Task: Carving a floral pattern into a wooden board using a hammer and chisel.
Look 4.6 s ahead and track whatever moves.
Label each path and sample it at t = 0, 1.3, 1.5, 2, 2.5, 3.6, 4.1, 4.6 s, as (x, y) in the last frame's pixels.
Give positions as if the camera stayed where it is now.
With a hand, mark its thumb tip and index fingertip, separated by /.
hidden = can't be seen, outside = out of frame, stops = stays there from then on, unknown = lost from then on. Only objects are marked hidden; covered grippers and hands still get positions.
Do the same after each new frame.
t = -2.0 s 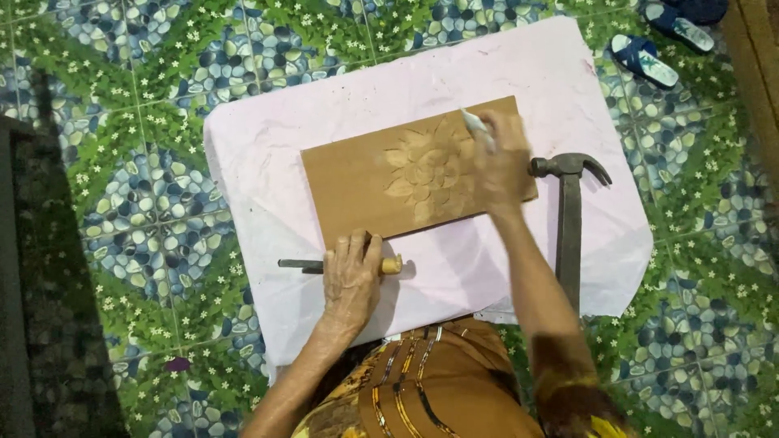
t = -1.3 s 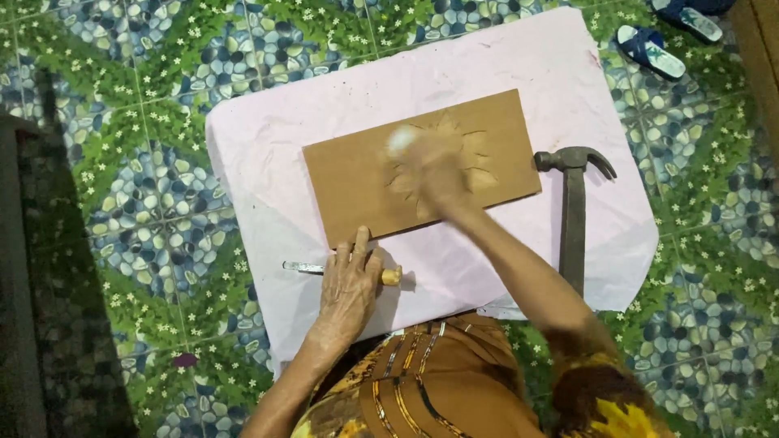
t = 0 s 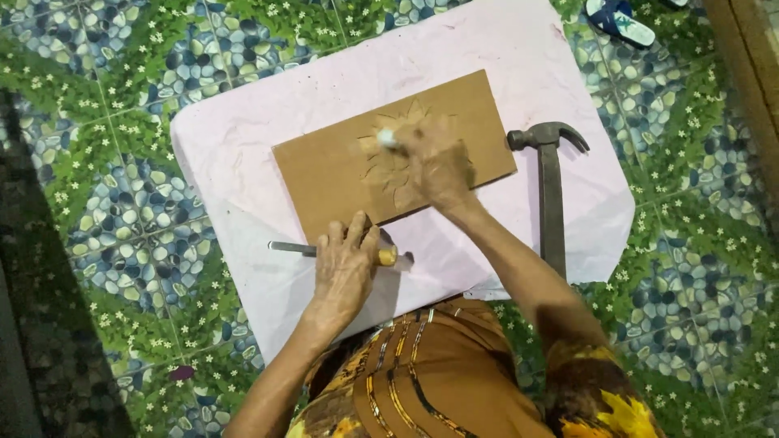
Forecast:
folded white sandpaper: (392, 140) (394, 185) (358, 187) (406, 208) (395, 205) (468, 192) (460, 175) (447, 176)
left hand: (367, 257)/(376, 231) (375, 254)/(376, 225) (376, 255)/(377, 224) (375, 254)/(376, 225) (378, 250)/(376, 221) (377, 241)/(382, 222) (375, 242)/(377, 222) (373, 249)/(381, 224)
right hand: (413, 157)/(398, 145) (395, 173)/(398, 176) (353, 186)/(361, 184) (406, 195)/(415, 214) (415, 206)/(401, 209) (484, 179)/(470, 184) (479, 165)/(470, 165) (459, 171)/(451, 174)

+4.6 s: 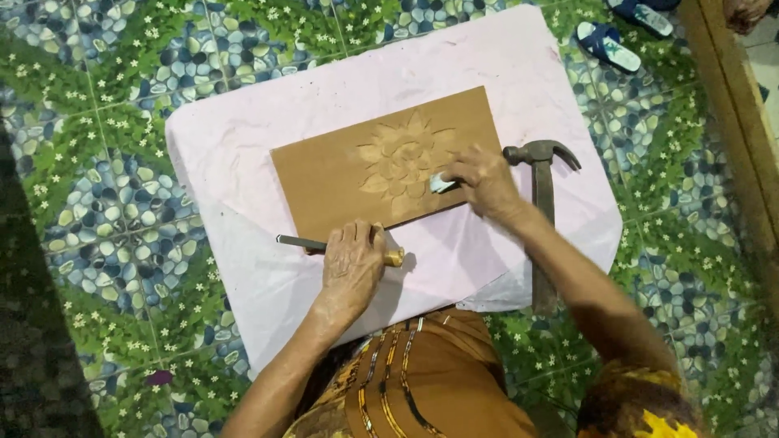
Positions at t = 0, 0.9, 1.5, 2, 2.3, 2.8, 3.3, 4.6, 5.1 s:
wooden-handled chisel: (341, 249) (344, 252) (343, 253) (344, 250) (343, 255) (338, 258) (341, 258) (341, 262) (277, 280)
folded white sandpaper: (443, 183) (438, 177) (418, 182) (391, 166) (383, 176) (438, 136) (435, 140) (343, 163) (413, 277)
left hand: (369, 253)/(378, 228) (376, 251)/(381, 230) (373, 256)/(380, 229) (372, 253)/(380, 223) (369, 262)/(379, 226) (368, 259)/(376, 230) (367, 264)/(379, 232) (363, 266)/(377, 230) (302, 287)/(312, 250)
right hand: (455, 179)/(447, 181) (458, 170)/(440, 173) (428, 182)/(419, 179) (408, 160)/(396, 144) (400, 179)/(395, 173) (447, 147)/(440, 141) (450, 133)/(439, 129) (358, 168)/(346, 157) (409, 278)/(398, 276)

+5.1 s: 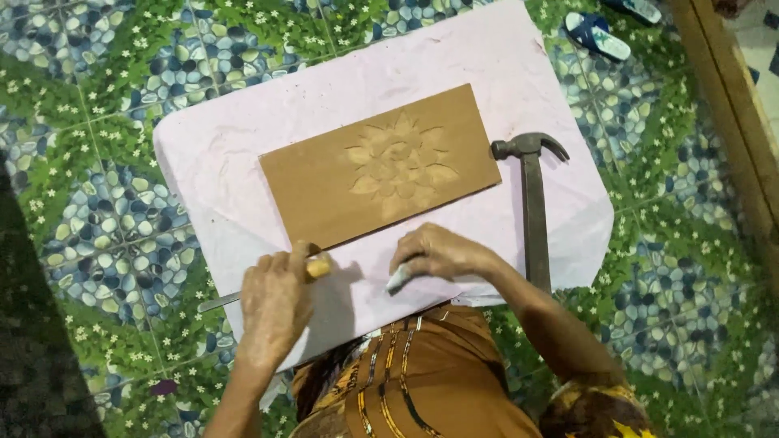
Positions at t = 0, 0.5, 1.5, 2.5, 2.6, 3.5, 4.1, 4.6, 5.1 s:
wooden-handled chisel: (268, 286) (226, 278) (197, 307) (441, 191) (435, 193) (400, 192) (395, 187) (389, 184) (401, 169)
claw hammer: (533, 217) (533, 217) (533, 217) (550, 225) (563, 214) (545, 223) (510, 263) (508, 260) (517, 249)
small table covered with pink cloth: (386, 181) (386, 181) (367, 194) (374, 209) stops
left hand: (294, 291)/(302, 253) (254, 269)/(235, 241) (222, 287)/(196, 258) (470, 212)/(465, 198) (461, 214)/(462, 199) (441, 195)/(429, 192) (442, 183)/(425, 197) (424, 187)/(425, 186) (431, 181)/(427, 165)
right hand: (401, 276)/(390, 275) (535, 131)/(580, 111) (551, 168)/(568, 160) (524, 215)/(533, 209) (531, 207)/(538, 199) (490, 231)/(498, 211) (470, 267)/(483, 234) (470, 263)/(481, 236) (482, 254)/(495, 228)

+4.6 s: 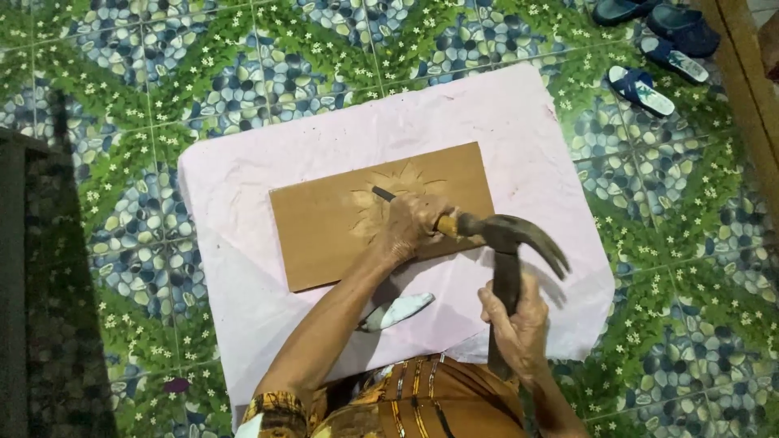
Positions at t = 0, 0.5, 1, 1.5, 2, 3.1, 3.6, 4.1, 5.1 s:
wooden-handled chisel: (414, 209) (426, 196) (427, 178) (424, 179) (419, 174) (406, 187) (408, 191) (398, 186) (414, 198)
claw hammer: (505, 291) (516, 282) (517, 255) (514, 255) (514, 254) (496, 261) (498, 265) (490, 264) (501, 271)
left hand: (448, 215)/(449, 215) (455, 210)/(452, 194) (457, 189)/(456, 167) (452, 189)/(452, 168) (448, 181)/(445, 165) (437, 191)/(436, 185) (436, 194)/(433, 187) (433, 188)/(428, 185) (459, 187)/(435, 197)
right hand: (484, 294)/(498, 269) (496, 287)/(511, 262) (500, 253)/(506, 236) (499, 248)/(503, 236) (499, 247)/(504, 233) (480, 252)/(483, 248) (482, 260)/(488, 253) (473, 257)/(476, 246) (491, 263)/(492, 240)

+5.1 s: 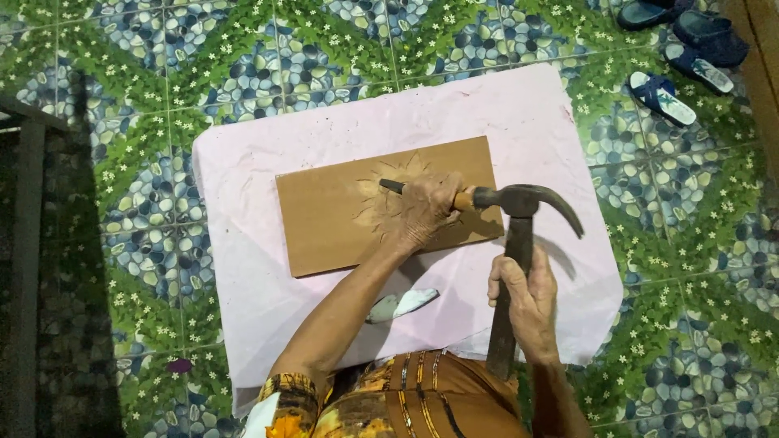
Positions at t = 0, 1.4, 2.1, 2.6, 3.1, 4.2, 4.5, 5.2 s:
wooden-handled chisel: (428, 193) (415, 194) (407, 187) (441, 208) (455, 212) (438, 211) (435, 213) (422, 213)
claw hammer: (514, 273) (505, 277) (496, 273) (536, 286) (542, 293) (519, 305) (517, 307) (529, 312)
left hand: (474, 184)/(450, 193) (453, 184)/(440, 195) (453, 177)/(431, 193) (483, 205)/(466, 213) (499, 211)/(480, 214) (477, 215)/(463, 221) (469, 227)/(466, 223) (460, 220)/(445, 221)
right hand: (505, 263)/(507, 241) (493, 258)/(490, 260) (481, 255)/(480, 257) (526, 279)/(534, 257) (531, 285)/(540, 268) (505, 302)/(508, 282) (500, 302)/(507, 279) (517, 280)/(514, 273)

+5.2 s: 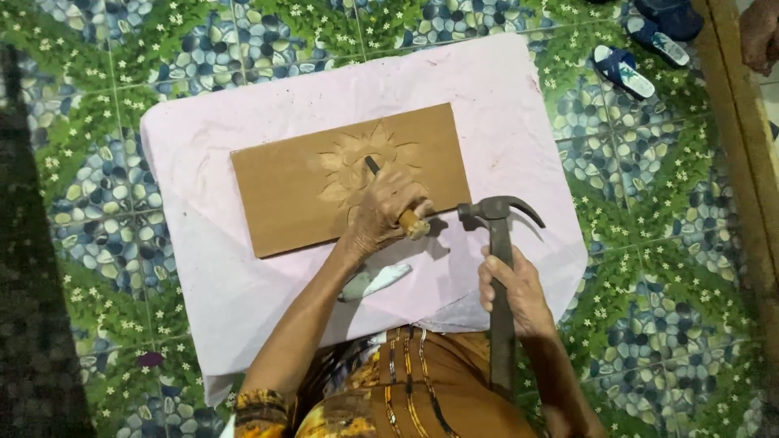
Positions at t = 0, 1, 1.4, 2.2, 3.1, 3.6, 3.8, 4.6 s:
wooden-handled chisel: (394, 196) (446, 214) (462, 224) (451, 210) (443, 211) (441, 209) stops
claw hammer: (502, 288) (487, 284) (489, 281) (551, 292) (527, 309) (515, 312) (530, 312) (511, 316)
left hand: (433, 201)/(418, 203) (485, 238)/(475, 215) (498, 247)/(488, 226) (488, 216)/(475, 216) (480, 213)/(469, 216) (476, 216)/(465, 217) (476, 227)/(466, 216) (466, 225)/(460, 221)
right hand: (490, 259)/(486, 252) (491, 247)/(486, 242) (499, 253)/(491, 240) (537, 283)/(544, 264) (517, 300)/(519, 285) (501, 303)/(506, 284) (518, 301)/(522, 278) (499, 304)/(502, 286)

